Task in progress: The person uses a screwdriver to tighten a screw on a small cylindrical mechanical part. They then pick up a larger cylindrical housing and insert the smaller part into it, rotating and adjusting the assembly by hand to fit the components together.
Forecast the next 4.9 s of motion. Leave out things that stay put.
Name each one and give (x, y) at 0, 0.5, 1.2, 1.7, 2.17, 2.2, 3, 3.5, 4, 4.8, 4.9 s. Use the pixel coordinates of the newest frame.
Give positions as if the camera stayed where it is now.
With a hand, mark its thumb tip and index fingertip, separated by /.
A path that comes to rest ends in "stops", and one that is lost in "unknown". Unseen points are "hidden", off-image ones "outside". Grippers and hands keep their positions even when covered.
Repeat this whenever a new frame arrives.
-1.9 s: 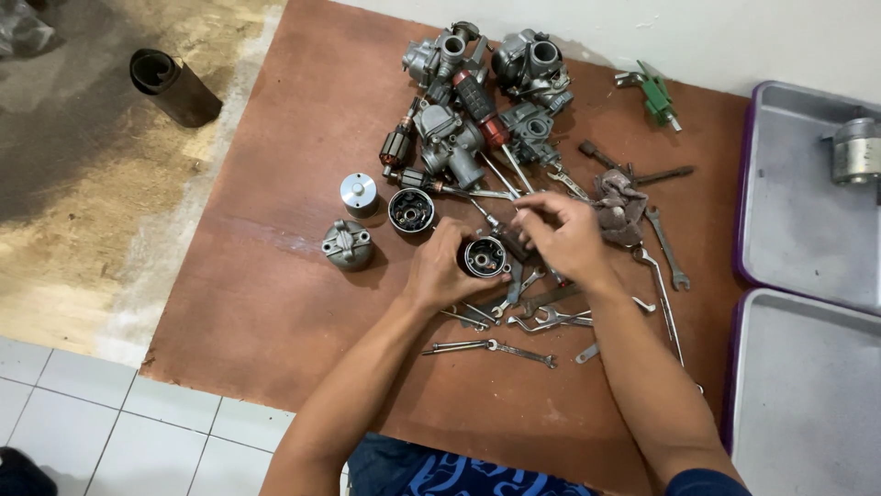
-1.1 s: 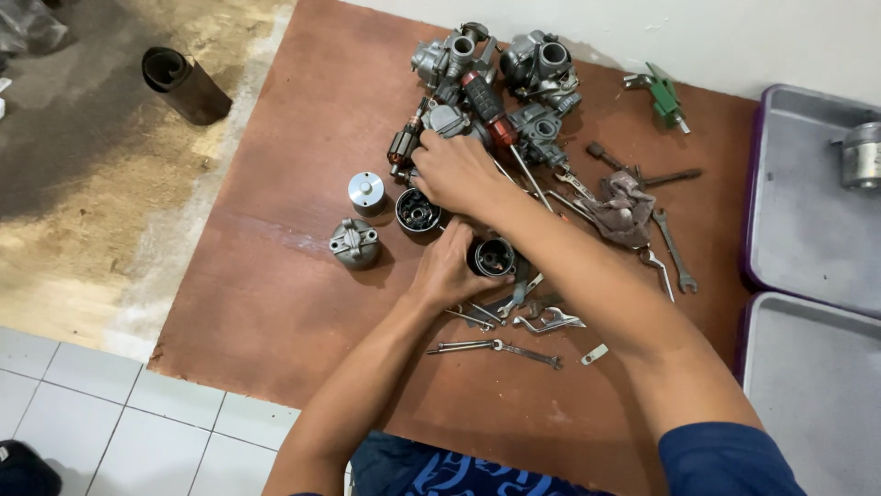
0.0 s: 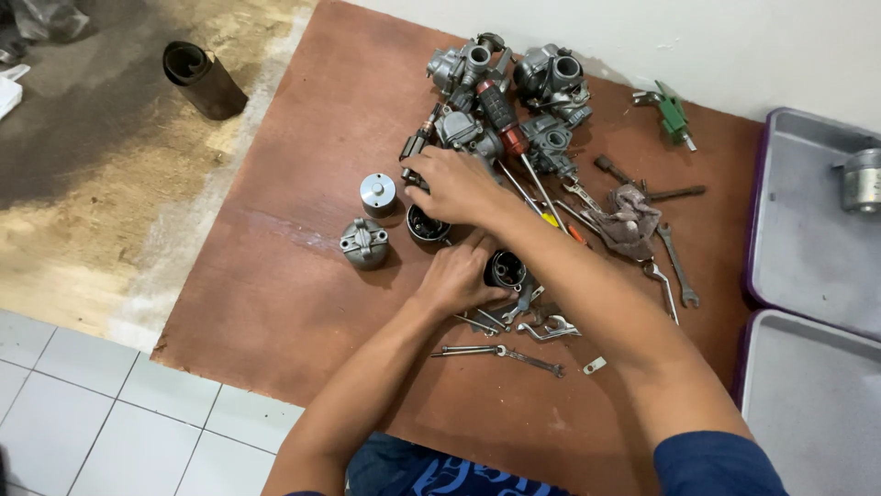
silver cylindrical motor housing: (379, 194) (382, 196) (498, 181) (522, 191) (495, 219) (491, 222) (461, 230) (449, 234) stops
motor armature with shaft: (414, 178) (414, 178) (414, 178) (414, 178) (414, 178) (414, 178) (414, 178) (446, 181) (458, 186) (561, 251) (559, 252)
left hand: (508, 295)/(496, 247) (518, 295)/(499, 250) (520, 279)/(510, 226) (523, 268)/(504, 230) (516, 260)/(470, 212) (516, 258)/(470, 211) (495, 240)/(446, 211) (484, 232)/(430, 230) (476, 224)/(425, 225) (458, 222)/(436, 229) (464, 226)/(437, 231)
right hand: (412, 191)/(407, 165) (391, 209)/(366, 179) (509, 202)/(512, 145) (555, 192)/(534, 160) (513, 218)/(504, 186) (508, 223)/(500, 192) (493, 199)/(483, 191) (472, 189)/(480, 193) (476, 194)/(478, 195) (557, 249)/(544, 249) (553, 254)/(536, 245)

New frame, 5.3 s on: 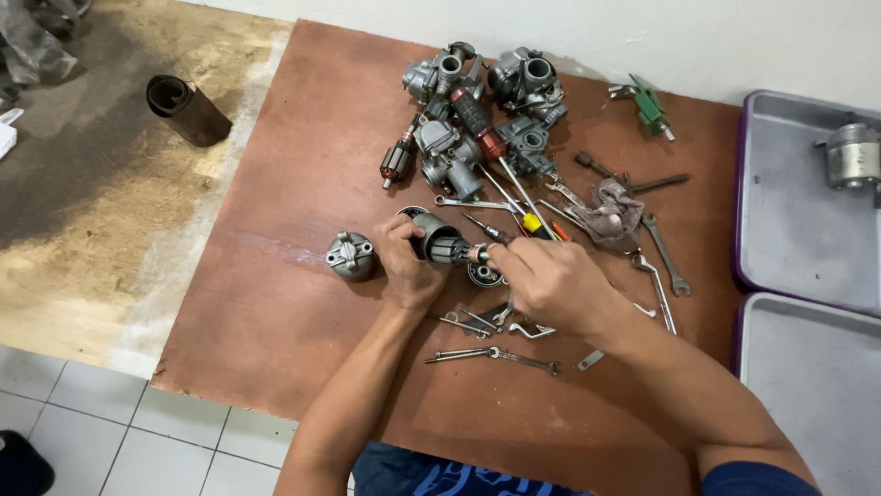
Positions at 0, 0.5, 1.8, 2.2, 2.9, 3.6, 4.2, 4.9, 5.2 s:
silver cylindrical motor housing: (432, 238) (454, 251) (456, 256) (458, 262) (462, 259) (441, 246) (434, 243) (445, 249) (446, 250)
grey metal motor end cap: (483, 273) (483, 273) (483, 273) (483, 273) (483, 273) (483, 273) (493, 260) (508, 251) (506, 249)
motor armature with shaft: (453, 251) (470, 256) (477, 257) (477, 262) (480, 260) (443, 246) (436, 243) (448, 249) (450, 250)
left hand: (443, 233)/(421, 236) (457, 241)/(448, 235) (458, 246)/(451, 239) (459, 250)/(457, 242) (470, 246)/(459, 239) (469, 238)/(432, 226) (467, 236)/(425, 225) (462, 245)/(434, 229) (460, 243)/(436, 230)
right hand: (507, 256)/(492, 248) (512, 269)/(497, 256) (483, 263)/(481, 252) (482, 267)/(483, 256) (481, 268)/(480, 254) (509, 275)/(512, 233) (499, 280)/(492, 233) (504, 274)/(507, 226) (505, 274)/(507, 223)

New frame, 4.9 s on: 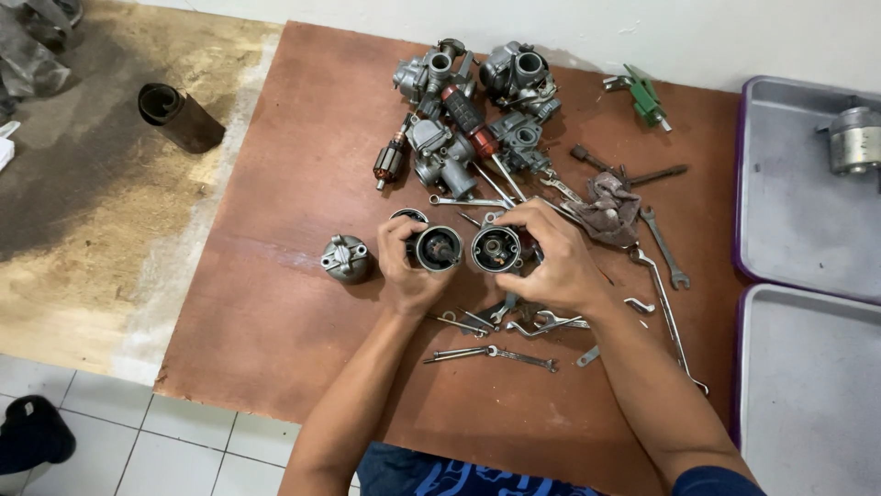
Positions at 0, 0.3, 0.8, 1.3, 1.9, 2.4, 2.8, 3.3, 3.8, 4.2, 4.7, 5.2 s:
grey metal motor end cap: (496, 249) (493, 247) (485, 259) (484, 259) (492, 258) (495, 256) (495, 260) (499, 260) (509, 259) (515, 252) (508, 252) (505, 248)
motor armature with shaft: (439, 248) (441, 249) (443, 250) (449, 253) (452, 252) (453, 251) (455, 255) (460, 255) (469, 258) (475, 257) stops
left hand: (454, 243)/(425, 229) (452, 242)/(426, 229) (446, 237)/(423, 227) (448, 235)/(425, 227) (437, 234)/(430, 229) (430, 236)/(435, 228) (429, 238)/(435, 231) (429, 244)/(441, 235) (447, 247)/(451, 245) (453, 250)/(461, 242) (448, 246)/(463, 240) (452, 243)/(459, 238)
right hand: (496, 271)/(496, 223) (497, 271)/(496, 220) (492, 281)/(490, 230) (492, 282)/(491, 228) (492, 285)/(490, 220) (495, 284)/(493, 215) (491, 288)/(489, 218) (500, 290)/(492, 221) (515, 287)/(495, 223) (520, 281)/(499, 218) (510, 283)/(496, 218) (506, 273)/(500, 214)

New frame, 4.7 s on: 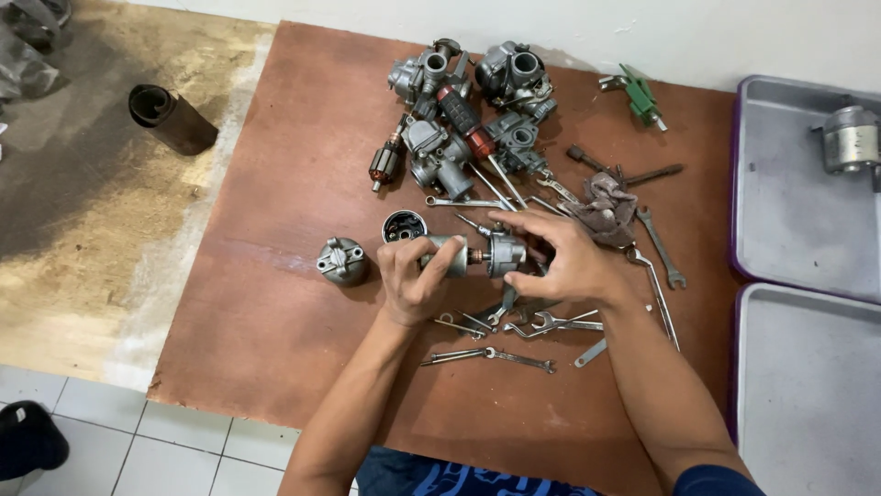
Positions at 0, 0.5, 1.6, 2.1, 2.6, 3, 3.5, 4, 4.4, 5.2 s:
silver cylindrical motor housing: (443, 256) (442, 255) (447, 257) (429, 250) (453, 250) (468, 252) (501, 253) (492, 269) (485, 262) (475, 260)
grey metal motor end cap: (507, 254) (502, 249) (501, 238) (472, 221) (478, 202) (480, 201) (474, 196) (441, 239) (433, 247) (428, 252)
motor armature with shaft: (474, 255) (472, 252) (471, 250) (445, 239) (462, 235) (473, 235) (489, 226) (464, 252) (455, 253) (452, 248)
left hand: (446, 247)/(461, 240) (449, 243)/(456, 238) (460, 249)/(447, 233) (447, 234)/(416, 230) (474, 248)/(433, 238) (491, 268)/(437, 220) (470, 295)/(424, 203) (408, 218)/(444, 203) (412, 214)/(441, 224) (418, 223)/(433, 245)
right hand: (508, 284)/(493, 218) (503, 274)/(498, 214) (510, 264)/(501, 214) (448, 278)/(468, 212) (466, 259)/(477, 227) (471, 259)/(478, 221) (519, 238)/(504, 203) (494, 234)/(484, 229) (479, 279)/(476, 235) (466, 293)/(471, 236)

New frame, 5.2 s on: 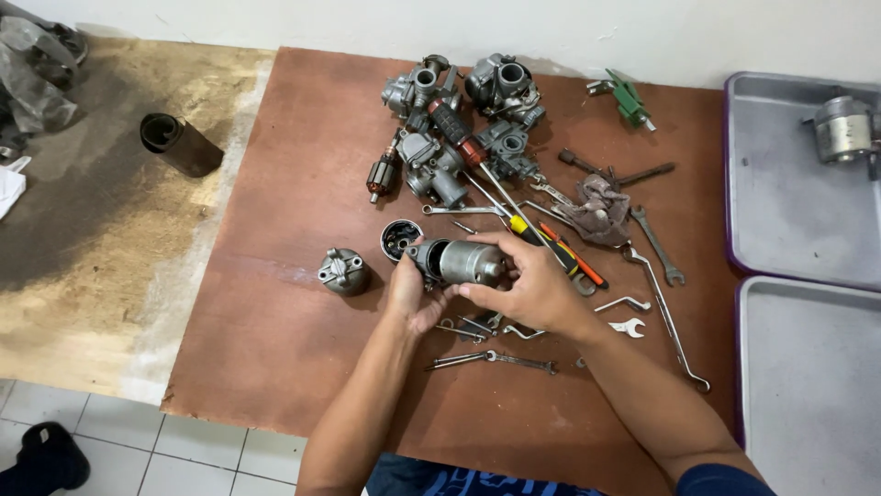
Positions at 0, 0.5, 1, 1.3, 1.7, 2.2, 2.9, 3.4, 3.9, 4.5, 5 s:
silver cylindrical motor housing: (471, 263) (477, 253) (485, 241) (479, 252) (474, 257) (468, 257) (455, 259) (430, 249) (438, 248) (450, 249) (451, 249)
grey metal motor end cap: (428, 259) (427, 250) (437, 241) (435, 245) (431, 244) (430, 244) (429, 244) (406, 248) (406, 240) (413, 241) (415, 241)
long steel bolt: (478, 325) (478, 325) (478, 325) (478, 325) (478, 325) (478, 325) (478, 325) (473, 325) (482, 285) (488, 263) (477, 264)
left hand: (417, 231)/(433, 252) (387, 224)/(431, 222) (422, 237)/(433, 221) (418, 236)/(432, 237) (424, 241)/(429, 238) (435, 241)/(436, 239) (421, 234)/(440, 243) (397, 228)/(417, 236) (402, 227)/(418, 231) (419, 229)/(423, 232) (418, 235)/(420, 235)
right hand: (463, 296)/(466, 241) (474, 278)/(471, 223) (471, 266)/(477, 209) (466, 278)/(474, 224) (461, 284)/(469, 230) (455, 281)/(462, 233) (440, 304)/(453, 218) (497, 346)/(497, 325) (504, 289)/(509, 282) (505, 267)/(506, 261) (484, 271)/(481, 265)

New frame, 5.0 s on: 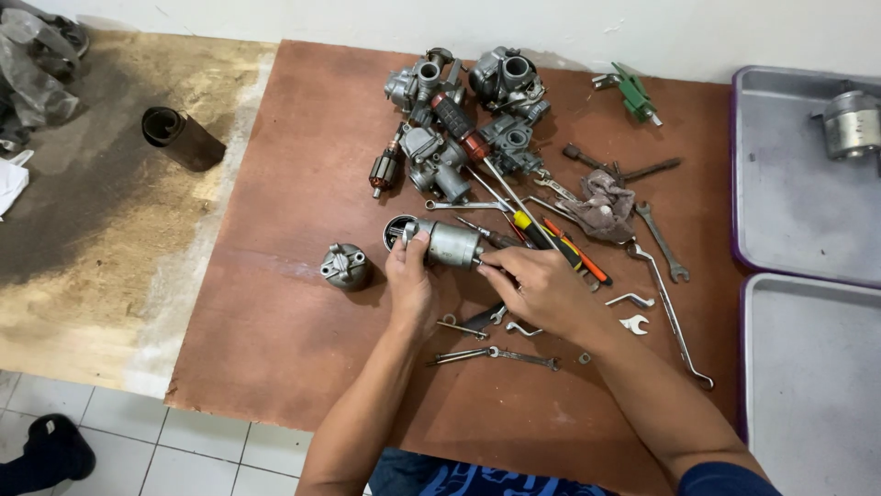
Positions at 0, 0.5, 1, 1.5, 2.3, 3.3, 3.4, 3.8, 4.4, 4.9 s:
left hand: (421, 231)/(423, 231) (420, 232)/(423, 232) (425, 231)/(426, 232) (424, 232)/(425, 233) (419, 227)/(420, 232) (419, 227)/(417, 229) (420, 228)/(417, 229) (425, 229)/(421, 225) (440, 231)/(430, 220) (472, 259)/(438, 222)
right hand: (488, 267)/(484, 261) (481, 269)/(482, 259) (481, 260)/(484, 261) (481, 260)/(481, 262) (483, 254)/(482, 249) (481, 258)/(474, 249) (481, 255)/(476, 254) (482, 257)/(483, 251) (473, 262)/(475, 227) (480, 260)/(482, 225)

